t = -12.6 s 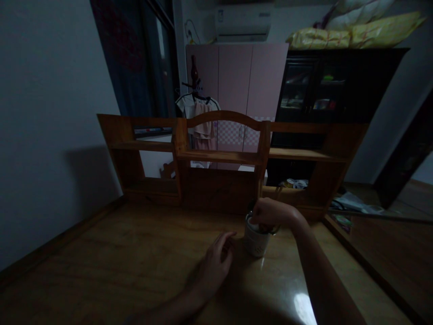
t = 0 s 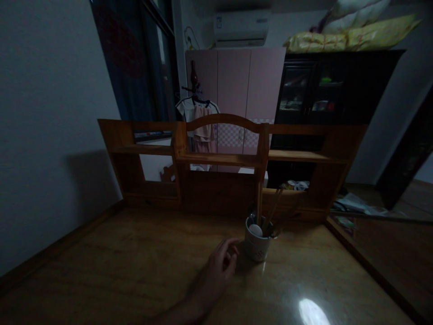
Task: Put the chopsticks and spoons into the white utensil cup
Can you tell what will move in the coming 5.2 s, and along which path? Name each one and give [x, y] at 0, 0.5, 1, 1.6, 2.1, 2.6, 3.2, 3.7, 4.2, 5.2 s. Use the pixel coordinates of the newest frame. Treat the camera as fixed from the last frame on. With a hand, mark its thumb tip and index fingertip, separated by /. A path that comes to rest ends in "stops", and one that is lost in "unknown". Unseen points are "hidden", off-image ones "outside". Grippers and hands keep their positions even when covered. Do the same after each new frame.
white utensil cup: [257, 242] [257, 242] [257, 242] [256, 242] [244, 252] [239, 251] [242, 249] [244, 251] [244, 249] [248, 241]
bunch of chopsticks and spoons: [264, 218] [264, 218] [264, 218] [261, 219] [248, 236] [231, 229] [219, 237] [211, 240] [206, 240] [209, 242]
white spoon: [255, 230] [255, 230] [255, 230] [253, 232] [237, 254] [227, 254] hidden hidden hidden hidden
left hand: [236, 255]/[240, 243] [236, 249]/[239, 239] [226, 251]/[229, 230] [221, 247]/[224, 230] [247, 278]/[231, 231] [244, 264]/[236, 234] [238, 258]/[237, 239] [229, 244]/[226, 228] [228, 242]/[226, 232] [227, 241]/[228, 234]

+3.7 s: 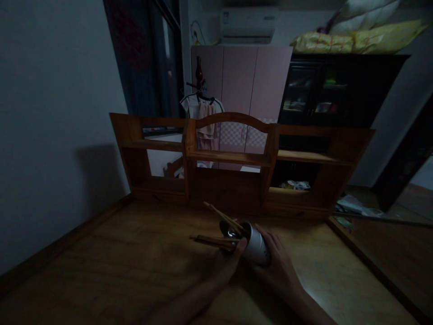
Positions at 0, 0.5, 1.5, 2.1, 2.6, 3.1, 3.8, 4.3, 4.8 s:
white utensil cup: [255, 245] [255, 243] [259, 236] [261, 234] [264, 231] [264, 233] [263, 233] [265, 232] [276, 226]
left hand: [243, 238]/[238, 223] [242, 236]/[239, 227] [240, 236]/[239, 229] [240, 235]/[244, 233] [235, 231]/[238, 229] [236, 232]/[236, 229] [237, 232]/[238, 228] [234, 231]/[232, 227] [225, 228]/[223, 226]
right hand: [259, 261]/[258, 227] [260, 259]/[258, 227] [275, 247]/[263, 224] [275, 242]/[262, 224] [280, 239]/[265, 222] [276, 240]/[264, 222] [277, 242]/[264, 222] [281, 244]/[266, 221] [288, 237]/[280, 214]

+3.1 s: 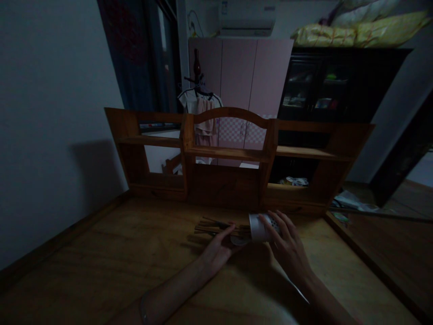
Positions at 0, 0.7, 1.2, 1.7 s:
white utensil cup: [262, 227] [261, 228] [263, 227] [274, 221]
left hand: [234, 227]/[235, 224] [236, 227]/[236, 223] [232, 226]/[230, 222] [224, 223]/[221, 221]
right hand: [273, 234]/[262, 217] [275, 236]/[263, 217] [279, 238]/[264, 216] [286, 232]/[278, 209]

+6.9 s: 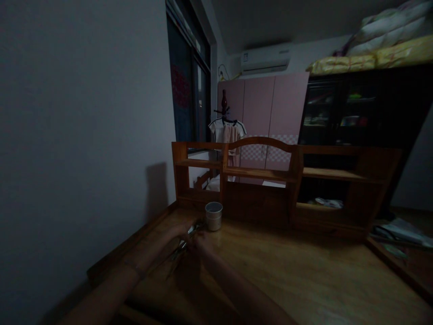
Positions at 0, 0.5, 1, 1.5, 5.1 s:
right hand: [191, 229]/[190, 232] [245, 214]/[244, 233] [298, 245]/[304, 260] [293, 252]/[299, 268] [298, 249]/[300, 265]

